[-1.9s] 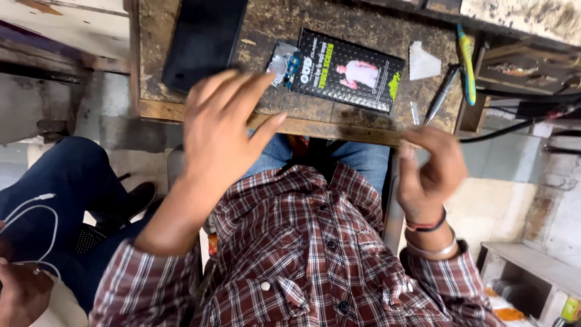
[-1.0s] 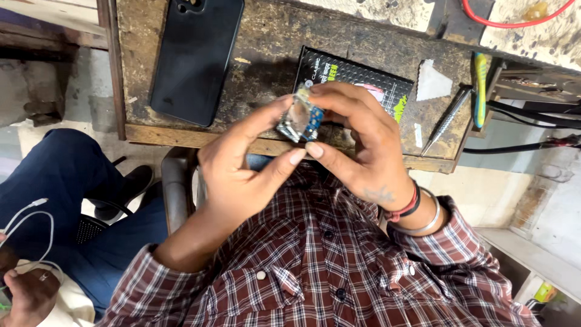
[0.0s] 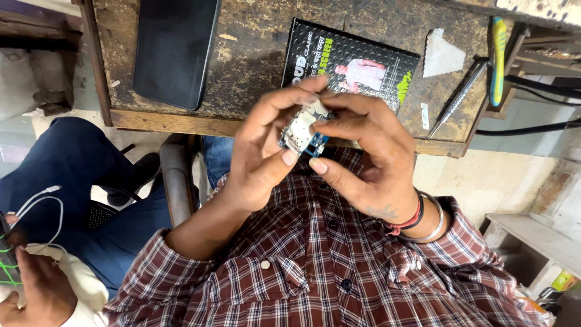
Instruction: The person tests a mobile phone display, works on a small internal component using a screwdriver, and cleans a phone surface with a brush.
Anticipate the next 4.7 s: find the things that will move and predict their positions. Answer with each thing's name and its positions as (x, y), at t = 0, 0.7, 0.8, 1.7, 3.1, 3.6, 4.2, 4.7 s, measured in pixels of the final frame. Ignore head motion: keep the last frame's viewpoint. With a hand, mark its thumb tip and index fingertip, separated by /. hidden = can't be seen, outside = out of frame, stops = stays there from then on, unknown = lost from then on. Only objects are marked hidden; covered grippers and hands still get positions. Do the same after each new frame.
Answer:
small blue circuit board: (307, 130) (311, 151) (311, 166) (320, 169) (308, 160) (308, 147) (313, 144) (316, 144)
small silver metal shield: (300, 129) hidden hidden hidden hidden (302, 142) (304, 145) (307, 144)
metal precision screwdriver: (460, 94) (460, 94) (460, 94) (460, 94) (460, 94) (460, 107) (449, 106) (472, 158)
left hand: (297, 150)/(303, 100) (318, 171)/(321, 134) (314, 180)/(315, 139) (318, 173)/(326, 133) (299, 176)/(313, 138) (292, 158)/(311, 113) (305, 163)/(308, 117) (304, 156)/(311, 114)

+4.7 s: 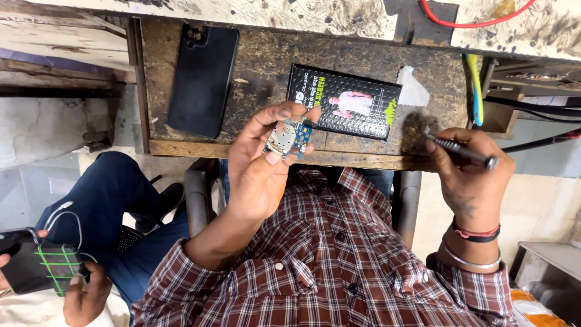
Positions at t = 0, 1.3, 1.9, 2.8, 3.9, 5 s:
small blue circuit board: (290, 138) (304, 145) (302, 143) stops
small silver metal shield: (283, 138) (296, 145) stops
metal precision screwdriver: (458, 150) (344, 208) (335, 209) (326, 202) (335, 203) (337, 200)
left hand: (279, 148)/(286, 114) (295, 154)/(303, 127) (296, 156)/(298, 126) (298, 154)/(293, 126) (305, 155)/(293, 126) (303, 155)/(289, 128)
right hand: (433, 137)/(450, 136) (320, 201)/(323, 190) (315, 203)/(314, 189) (311, 198)/(307, 184) (316, 189)/(314, 173) (320, 191)/(313, 176)

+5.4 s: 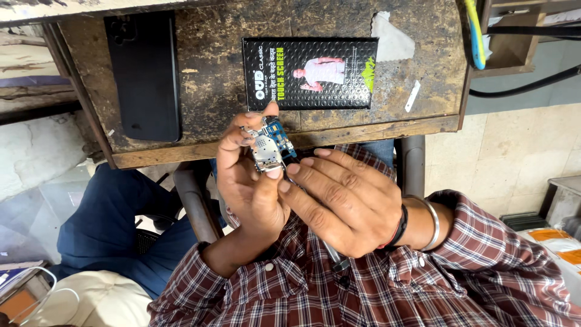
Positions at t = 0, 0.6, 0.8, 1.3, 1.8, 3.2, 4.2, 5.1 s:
small blue circuit board: (270, 144) (264, 146) (265, 147) (264, 147) (283, 156) (321, 203) (330, 187) (330, 188)
small silver metal shield: (264, 150) (260, 154) (261, 154) (259, 154) (277, 157) hidden (336, 180) (336, 186)
metal precision screwdriver: (313, 218) (311, 216) (311, 215) (307, 215) (423, 85) (409, 54) stops
left hand: (275, 164)/(256, 136) (273, 166)/(249, 144) (273, 168)/(249, 145) (270, 165)/(250, 145) (300, 176)/(262, 140) (325, 214)/(315, 167) (339, 197)/(335, 157) (339, 202)/(334, 160)
right hand: (293, 198)/(286, 178) (293, 199)/(285, 180) (294, 200)/(285, 184) (293, 200)/(282, 183) (391, 116)/(420, 130) (341, 207)/(346, 200) (345, 200)/(355, 191) (349, 199)/(356, 195)

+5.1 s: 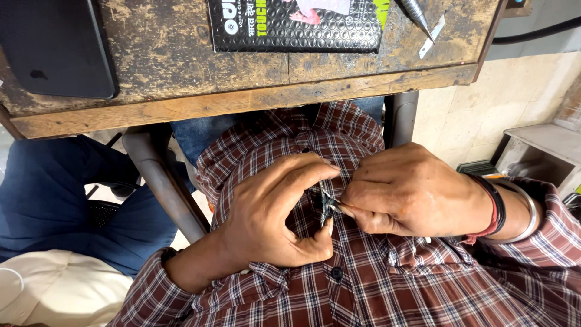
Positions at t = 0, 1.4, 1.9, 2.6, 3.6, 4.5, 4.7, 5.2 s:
small blue circuit board: (324, 204) (324, 204) (289, 193) (24, 286) outside (25, 275) (29, 271) (27, 258)
small silver metal shield: (332, 202) (332, 187) (379, 155) (171, 61) outside stops
left hand: (336, 220)/(329, 169) (321, 229)/(328, 165) (266, 233)/(287, 136) outside outside (49, 324)/outside (45, 324)/outside (47, 302)/outside
right hand: (347, 214)/(355, 208) (349, 198)/(342, 185) (398, 156)/(386, 146) (172, 70)/(134, 31) outside (105, 275)/(89, 231) (108, 263)/(101, 223) (99, 261)/(88, 221)

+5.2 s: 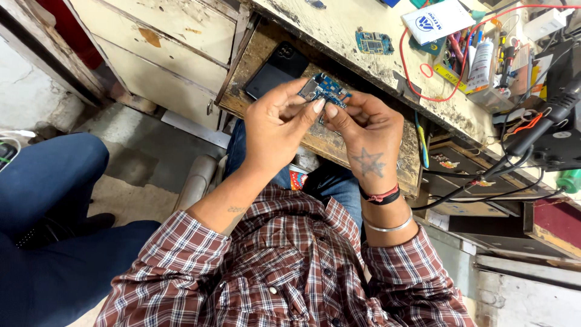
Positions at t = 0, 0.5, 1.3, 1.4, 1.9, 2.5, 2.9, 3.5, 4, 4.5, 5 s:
small blue circuit board: (325, 91) (325, 80) (304, 53) (305, 48) (331, 68) (333, 66) (329, 70) (318, 85) (337, 111) (342, 118) (342, 118)
white packet with blue logo: (438, 20) (438, 20) (438, 20) (438, 20) (438, 20) (438, 20) (438, 20) (438, 20) (438, 20) (438, 20) outside
left hand: (319, 104)/(312, 80) (318, 94)/(311, 65) (293, 60)/(289, 34) (292, 57)/(288, 32) (318, 64)/(319, 42) (322, 71)/(319, 46) (320, 72)/(319, 46) (322, 73)/(320, 50) (320, 90)/(324, 73) (210, 48)/(203, 23) (140, 93)/(131, 66)
right hand: (331, 109)/(337, 97) (333, 101)/(333, 89) (344, 142)/(347, 134) (345, 145)/(346, 139) (338, 132)/(337, 126) (341, 133)/(337, 131) (339, 131)/(336, 131) (338, 133)/(337, 125) (350, 113)/(350, 107) (418, 76)/(428, 65) (416, 29)/(417, 37)

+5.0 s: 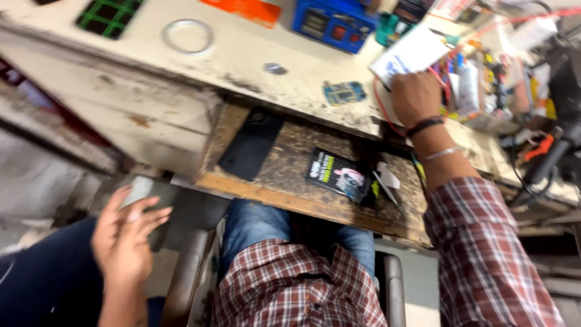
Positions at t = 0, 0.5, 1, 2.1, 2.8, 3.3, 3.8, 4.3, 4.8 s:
white packet with blue logo: (409, 55) (384, 63) hidden (254, 222) (253, 226) (252, 229) (205, 229) (180, 250) (180, 251)
left hand: (137, 214)/(129, 190) (172, 215)/(170, 194) (201, 222)/(201, 201) (252, 231)/(263, 196) (249, 235)/(263, 203) (251, 235)/(262, 205) (204, 235)/(216, 205) (198, 240)/(211, 223) (200, 239)/(213, 227)
right hand: (396, 86)/(400, 91) (380, 89)/(387, 96) (386, 108)/(390, 106) (307, 234)/(302, 225) (320, 231)/(318, 225) (316, 241)/(314, 232) (288, 232)/(287, 220) (164, 281)/(137, 245) (162, 288)/(138, 251)

